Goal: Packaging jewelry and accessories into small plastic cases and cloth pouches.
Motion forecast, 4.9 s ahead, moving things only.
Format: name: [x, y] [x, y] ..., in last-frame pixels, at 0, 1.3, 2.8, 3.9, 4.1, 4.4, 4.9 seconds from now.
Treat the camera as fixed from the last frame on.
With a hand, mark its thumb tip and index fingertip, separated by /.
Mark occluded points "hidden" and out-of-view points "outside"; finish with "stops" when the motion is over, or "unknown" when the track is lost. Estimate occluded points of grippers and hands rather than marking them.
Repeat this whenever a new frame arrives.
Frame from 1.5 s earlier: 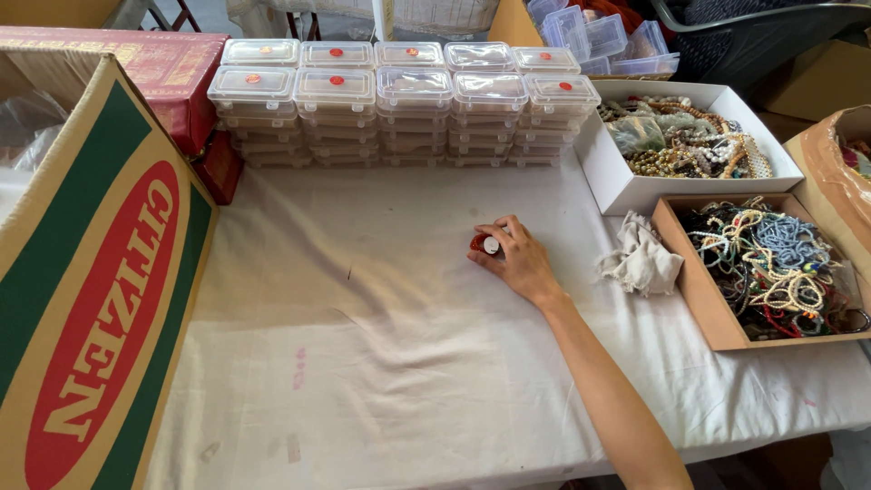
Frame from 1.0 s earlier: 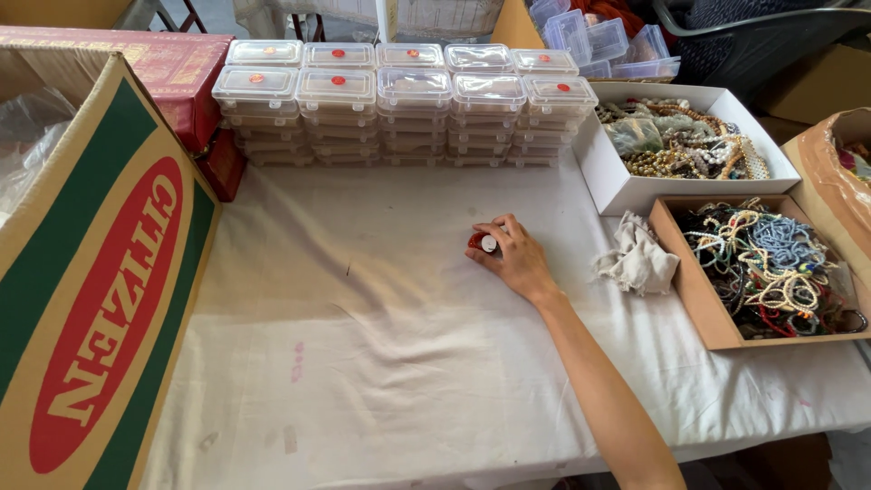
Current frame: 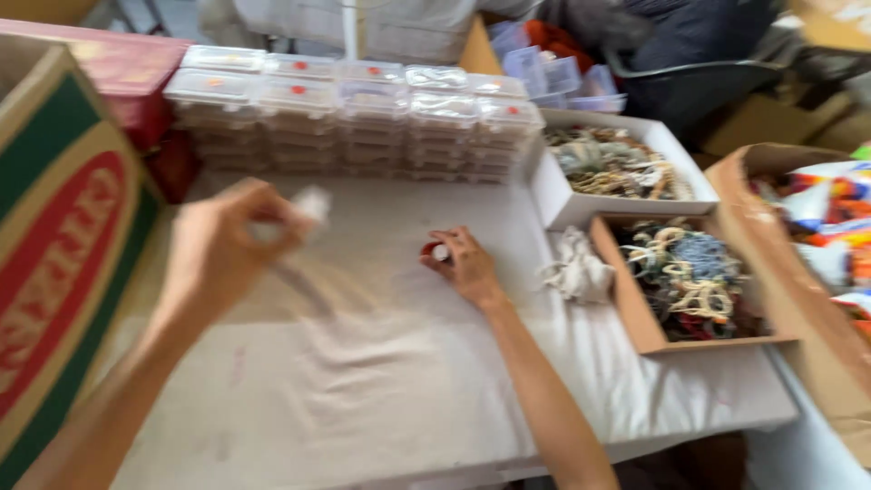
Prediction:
red bead bracelet with white tag: [435, 252] hidden [438, 256] [450, 256] [452, 245] [447, 252] [441, 251]
small clear zip bag: [305, 211] [427, 240] [424, 242] [428, 254] [430, 255] [426, 252] [427, 249]
left hand: [295, 221]/[279, 209] [417, 251]/[418, 245] [428, 257]/[421, 216] [439, 272]/[430, 227] [440, 275]/[433, 234] [440, 271]/[429, 230] [435, 269]/[428, 226]
right hand: [423, 261]/[434, 235] [431, 247]/[436, 246] [435, 261]/[435, 249] [449, 248]/[449, 238] [451, 240]/[456, 229] [446, 246]/[449, 236] [447, 246]/[443, 239]

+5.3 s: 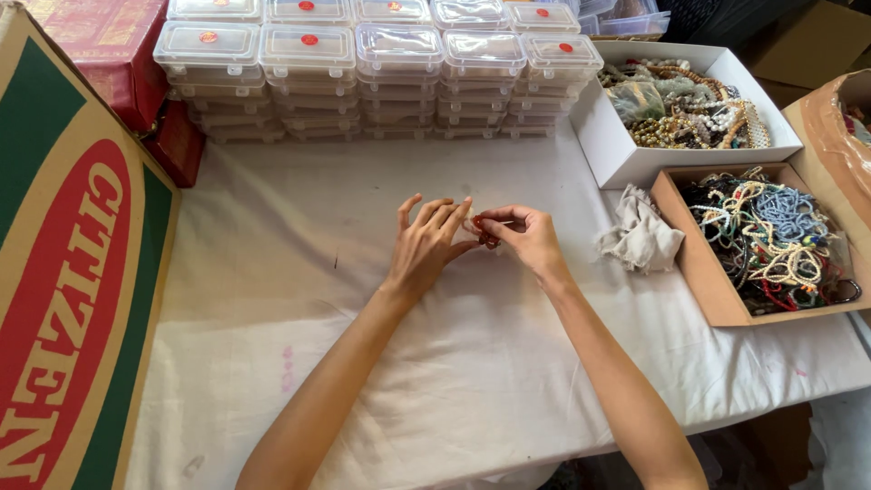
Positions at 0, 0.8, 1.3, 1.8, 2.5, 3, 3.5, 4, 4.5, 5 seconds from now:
red bead bracelet with white tag: [483, 231] [479, 232] [481, 237] [479, 238] [481, 238] [474, 231] [463, 225] hidden hidden hidden
small clear zip bag: [470, 223] [469, 225] [474, 225] [472, 226] [481, 232] [473, 233] [459, 223] [476, 206] [474, 229] [475, 218]
left hand: [476, 245]/[468, 199] [475, 242]/[467, 199] [470, 238]/[468, 195] [470, 243]/[468, 199] [474, 251]/[480, 202] [471, 234]/[471, 216] [466, 228]/[465, 205] [476, 234]/[478, 216] [467, 232]/[464, 211] [467, 234]/[472, 225]
right hand: [487, 223]/[484, 217] [478, 230]/[473, 221] [485, 219]/[474, 214] [483, 224]/[471, 217] [478, 229]/[475, 205] [479, 216]/[469, 206] [475, 219]/[466, 207] [483, 218]/[489, 204] [479, 225]/[476, 211] [479, 221]/[478, 213]

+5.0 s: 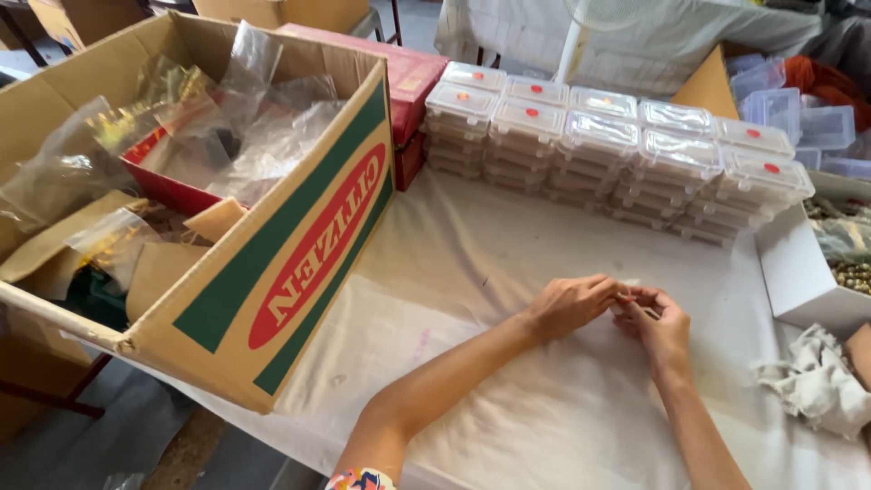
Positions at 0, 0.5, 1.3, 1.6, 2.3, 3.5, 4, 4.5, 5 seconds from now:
red bead bracelet with white tag: hidden hidden hidden hidden [624, 298] [608, 321] [624, 314] [619, 307] hidden
small clear zip bag: [626, 291] [622, 295] [618, 279] [628, 288] [625, 292] [607, 311] [630, 302] [626, 300] [689, 296]
left hand: [614, 302]/[622, 295] [614, 298]/[614, 292] [622, 310]/[624, 301] [623, 314]/[621, 292] [614, 300]/[618, 284] [593, 280]/[587, 272] [622, 301]/[620, 293] [618, 294]/[624, 289] [603, 259]/[614, 267]
right hand: [628, 297]/[629, 289] [625, 301]/[627, 297] [628, 298]/[630, 288] [631, 299]/[633, 292] [632, 296]/[634, 287] [647, 285]/[639, 281] [651, 291]/[641, 298] [638, 303]/[645, 295] [719, 305]/[722, 316]

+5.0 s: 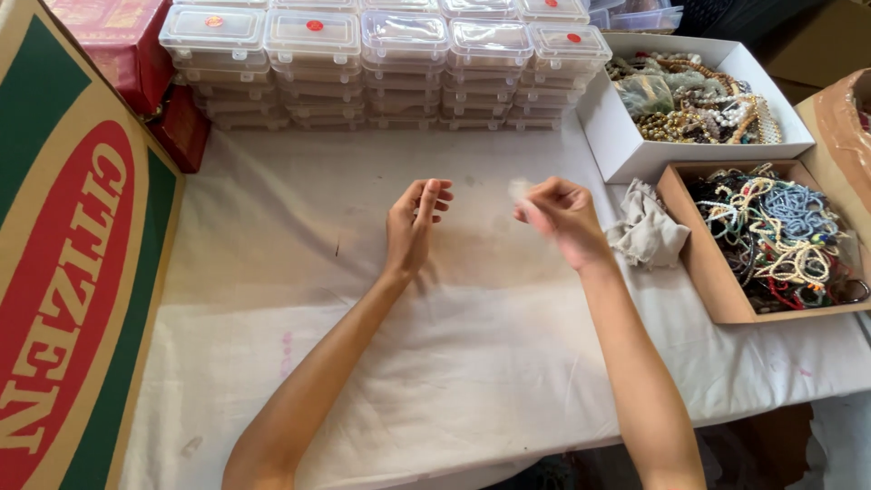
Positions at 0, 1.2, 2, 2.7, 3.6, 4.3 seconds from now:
red bead bracelet with white tag: hidden [479, 241] [477, 229] [478, 218] [485, 213] [472, 219]
small clear zip bag: [521, 196] [482, 230] [480, 219] [480, 214] [490, 209] [472, 219]
left hand: [436, 182]/[451, 186] [475, 213]/[472, 193] [466, 214]/[467, 204] [467, 210]/[461, 184] [472, 218]/[476, 202] [466, 217]/[456, 200]
right hand: [548, 196]/[553, 205] [493, 211]/[500, 207] [488, 213]/[481, 202] [508, 205]/[489, 193] [506, 194]/[498, 198] [484, 220]/[486, 202]

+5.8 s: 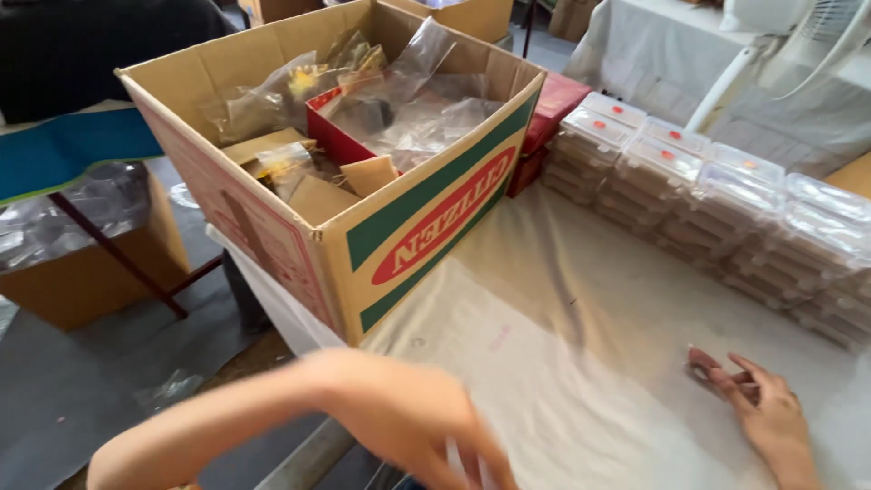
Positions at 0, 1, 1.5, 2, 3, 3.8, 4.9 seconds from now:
red bead bracelet with white tag: [702, 363] [699, 366] [684, 365] [693, 364] [692, 360] [682, 359] [711, 372]
small clear zip bag: [702, 363] [699, 366] [684, 365] [693, 364] [692, 360] [682, 359] [711, 372]
tan cloth drawstring pouch: [321, 200] [321, 200] [321, 200] [332, 200] [349, 200] [565, 118] [699, 305]
folded beige cloth pouch: [369, 174] [356, 135] [416, 147] [416, 147] [416, 147] [416, 147] hidden
left hand: outside [350, 153]/[338, 124] [321, 43]/[326, 19] outside/[578, 466] [352, 221]/[347, 185] [543, 93]/[525, 90] [680, 346]/[685, 331]
right hand: [715, 375]/[733, 356] [713, 382]/[729, 362] [694, 377]/[711, 360] [709, 378]/[724, 362] [704, 370]/[721, 356] [694, 372]/[712, 356] [698, 387]/[723, 354]

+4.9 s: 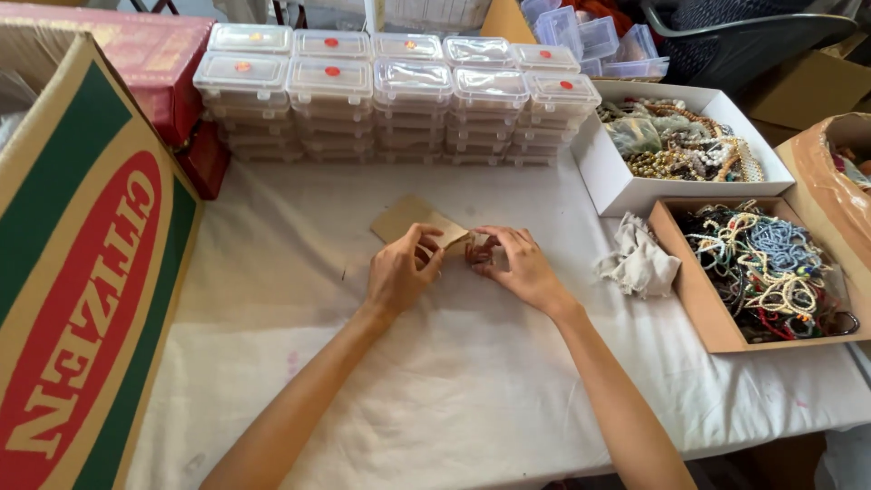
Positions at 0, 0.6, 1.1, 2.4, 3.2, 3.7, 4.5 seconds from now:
red bead bracelet with white tag: [478, 252] [485, 267] hidden [468, 267] [471, 270] hidden hidden
small clear zip bag: [478, 252] [485, 267] hidden [465, 267] [469, 270] hidden hidden
tan cloth drawstring pouch: [416, 226] [414, 228] [439, 237] [446, 230] [459, 233] [455, 232] [459, 226]
left hand: [442, 252]/[438, 235] [444, 252]/[443, 236] [458, 272]/[459, 244] [452, 266]/[449, 230] [453, 274]/[450, 232] [453, 272]/[454, 241] [453, 278]/[455, 267]
right hand: [477, 271]/[478, 230] [484, 271]/[480, 254] [512, 236]/[508, 221] [470, 280]/[471, 274] [473, 279]/[472, 276] [481, 282]/[476, 262] [481, 279]/[473, 255]

